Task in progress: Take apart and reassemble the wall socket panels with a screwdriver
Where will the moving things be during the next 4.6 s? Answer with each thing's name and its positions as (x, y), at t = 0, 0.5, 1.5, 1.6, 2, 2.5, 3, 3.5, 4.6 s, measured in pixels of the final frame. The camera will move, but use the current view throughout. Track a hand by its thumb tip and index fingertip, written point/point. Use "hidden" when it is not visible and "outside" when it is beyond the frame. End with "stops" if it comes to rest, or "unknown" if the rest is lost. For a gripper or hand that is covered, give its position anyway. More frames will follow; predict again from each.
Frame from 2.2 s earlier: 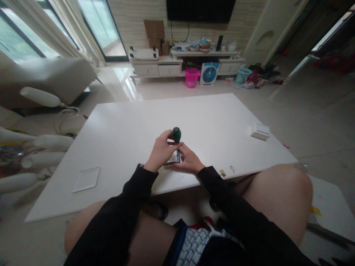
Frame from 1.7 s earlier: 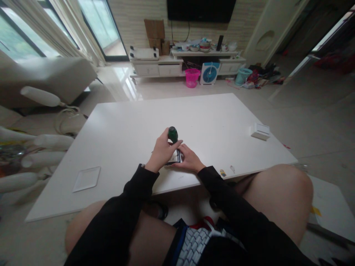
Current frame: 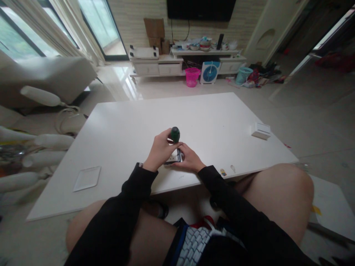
green-handled screwdriver: (175, 137) (175, 138) (175, 139) (175, 138) (179, 139) (170, 132) (130, 120) (142, 130) (160, 133)
left hand: (181, 142)/(178, 138) (180, 145)/(181, 132) (179, 145)/(181, 134) (180, 144)/(180, 136) (180, 145)/(181, 143) (176, 138)/(175, 132) (136, 118)/(133, 113) (144, 137)/(143, 135) (168, 136)/(166, 138)
right hand: (171, 166)/(173, 148) (172, 166)/(173, 148) (171, 165)/(173, 148) (171, 165)/(172, 147) (171, 165)/(172, 146) (172, 165)/(173, 149) (178, 163)/(176, 147) (183, 154)/(179, 142) (170, 139)/(167, 135)

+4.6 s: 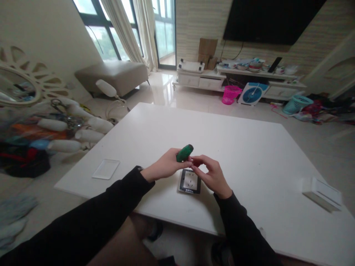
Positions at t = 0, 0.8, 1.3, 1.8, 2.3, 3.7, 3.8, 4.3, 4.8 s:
green-handled screwdriver: (184, 155) (147, 143) (140, 145) (137, 143) (139, 143) (148, 150) (153, 152) (166, 153) (172, 156)
small metal screw: hidden (180, 177) (180, 177) (180, 175) (179, 175) (172, 178) (173, 179) (180, 177) (182, 177)
left hand: (192, 163)/(189, 163) (162, 132)/(149, 144) (151, 130)/(138, 144) (150, 128)/(135, 143) (153, 127)/(140, 145) (168, 143)/(154, 154) (173, 146)/(158, 156) (185, 150)/(171, 158) (190, 155)/(176, 162)
right hand: (192, 166)/(191, 160) (178, 177)/(182, 181) (172, 180)/(176, 180) (172, 180)/(177, 180) (170, 179)/(173, 178) (196, 182)/(199, 176) (203, 181)/(206, 172) (184, 199)/(191, 172) (183, 196)/(191, 172)

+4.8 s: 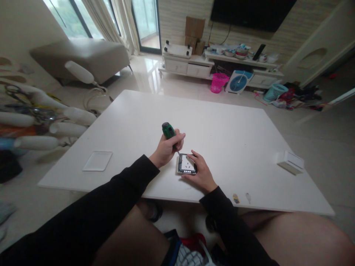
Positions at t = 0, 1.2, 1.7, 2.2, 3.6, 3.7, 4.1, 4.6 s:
green-handled screwdriver: (171, 137) (173, 137) (177, 139) (180, 140) (187, 142) (188, 141) (183, 140) (184, 138)
left hand: (189, 135)/(175, 143) (190, 136)/(177, 143) (195, 141)/(181, 148) (197, 143)/(184, 150) (194, 152)/(187, 145) (192, 152)/(187, 142) (188, 150)/(189, 140) (188, 148)/(189, 138)

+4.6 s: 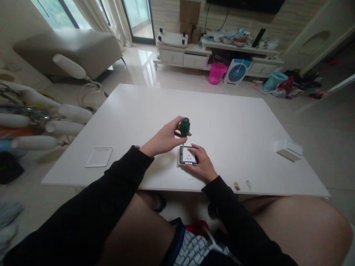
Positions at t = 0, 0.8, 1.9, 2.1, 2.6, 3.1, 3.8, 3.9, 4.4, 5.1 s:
left hand: (188, 139)/(189, 129) (188, 141)/(189, 133) (192, 143)/(190, 137) (191, 142)/(193, 135) (193, 143)/(188, 137) (193, 140)/(189, 137) (194, 140)/(193, 132) stops

